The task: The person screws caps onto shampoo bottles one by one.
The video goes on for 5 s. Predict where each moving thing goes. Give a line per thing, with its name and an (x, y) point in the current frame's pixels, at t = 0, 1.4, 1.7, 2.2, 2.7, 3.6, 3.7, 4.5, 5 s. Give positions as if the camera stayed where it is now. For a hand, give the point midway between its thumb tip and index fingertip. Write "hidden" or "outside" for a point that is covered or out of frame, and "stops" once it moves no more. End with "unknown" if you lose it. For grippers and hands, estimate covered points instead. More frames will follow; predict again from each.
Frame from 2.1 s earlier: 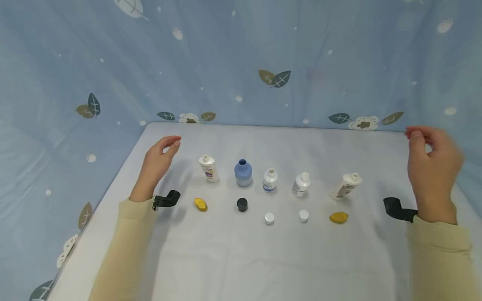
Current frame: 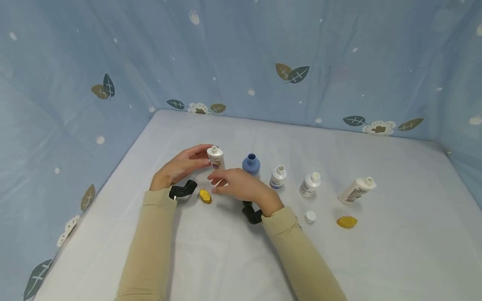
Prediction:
yellow oval bottle cap: (205, 196) (213, 189) (216, 170) (217, 147) (213, 146) stops
right hand: (208, 187) (208, 191) (212, 170) (213, 145) (209, 146) (206, 150) (207, 148) (209, 150) (211, 150)

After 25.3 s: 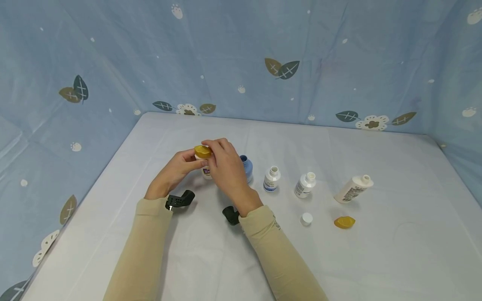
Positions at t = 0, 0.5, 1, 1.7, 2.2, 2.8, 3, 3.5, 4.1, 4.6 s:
left hand: (206, 160) (205, 159) (205, 158) (205, 158) (205, 157) (205, 159) (205, 159) (203, 149) (195, 126) (227, 135)
right hand: (203, 148) (203, 148) (202, 150) (199, 150) (200, 150) (199, 152) (199, 152) (203, 145) (217, 132) (231, 162)

